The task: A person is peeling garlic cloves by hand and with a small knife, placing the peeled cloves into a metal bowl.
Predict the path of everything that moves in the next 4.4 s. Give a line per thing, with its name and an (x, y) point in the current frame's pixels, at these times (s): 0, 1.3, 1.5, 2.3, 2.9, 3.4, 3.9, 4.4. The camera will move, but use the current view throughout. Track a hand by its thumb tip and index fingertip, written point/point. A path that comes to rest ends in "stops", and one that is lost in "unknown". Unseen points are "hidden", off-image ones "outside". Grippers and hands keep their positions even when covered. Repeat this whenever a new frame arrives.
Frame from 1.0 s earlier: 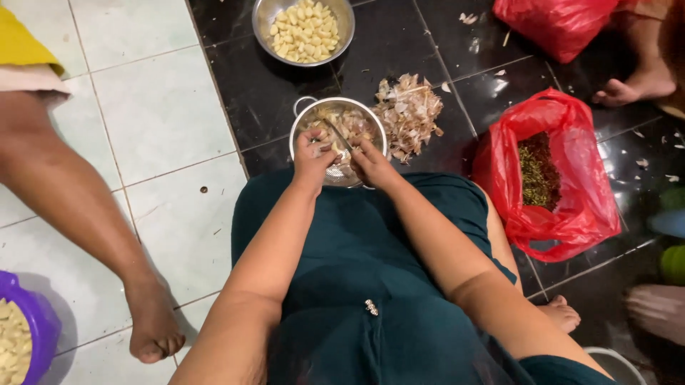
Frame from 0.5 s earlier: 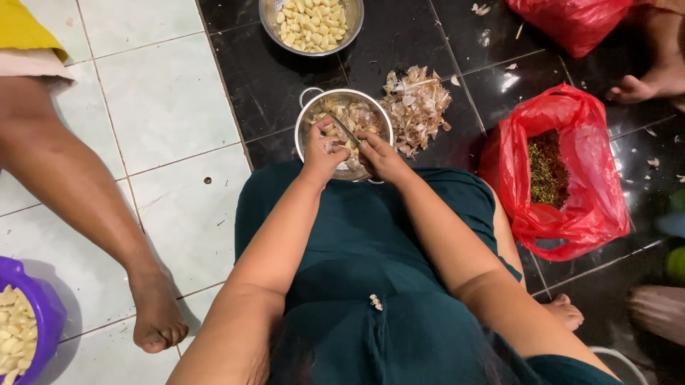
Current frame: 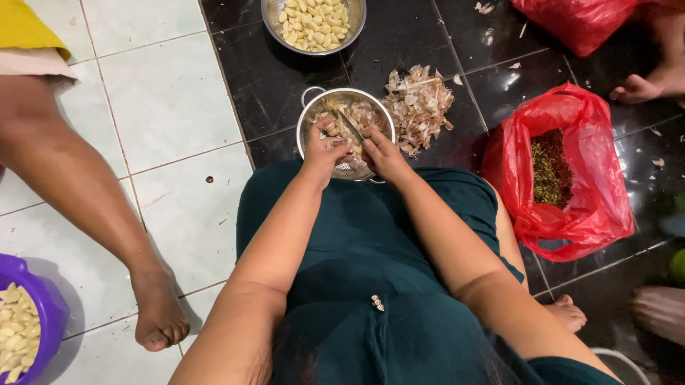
small knife: (353, 128) (451, 95) (466, 94) (467, 97) (435, 102) (361, 132) stops
left hand: (348, 146)/(329, 120) (373, 50)/(377, 44) (442, 88)/(440, 81) (353, 151)/(351, 148) (359, 152)/(356, 143) (353, 139)/(348, 130) stops
right hand: (367, 140)/(358, 135) (452, 112)/(449, 102) (466, 108)/(461, 101) (462, 111)/(457, 105) (435, 114)/(432, 109) (375, 141)/(364, 134) stops

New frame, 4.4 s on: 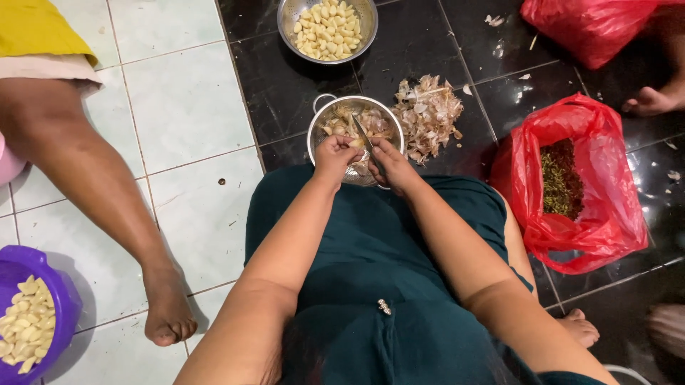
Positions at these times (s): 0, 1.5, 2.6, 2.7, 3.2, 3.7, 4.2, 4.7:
small knife: (365, 136) (363, 134) (366, 131) (366, 132) (367, 131) (380, 132) (369, 147) (359, 147)
left hand: (357, 148)/(352, 141) (358, 149)/(356, 143) (356, 145)/(355, 137) (356, 145)/(356, 136) (359, 147)/(359, 139) (356, 149)/(354, 141) (354, 151)/(353, 143) (358, 152)/(357, 154)
right hand: (376, 147)/(367, 140) (374, 144)/(367, 144) (376, 141)/(373, 142) (376, 141)/(372, 141) (378, 140)/(373, 139) (387, 138)/(382, 135) (374, 156)/(373, 150) (373, 156)/(362, 147)

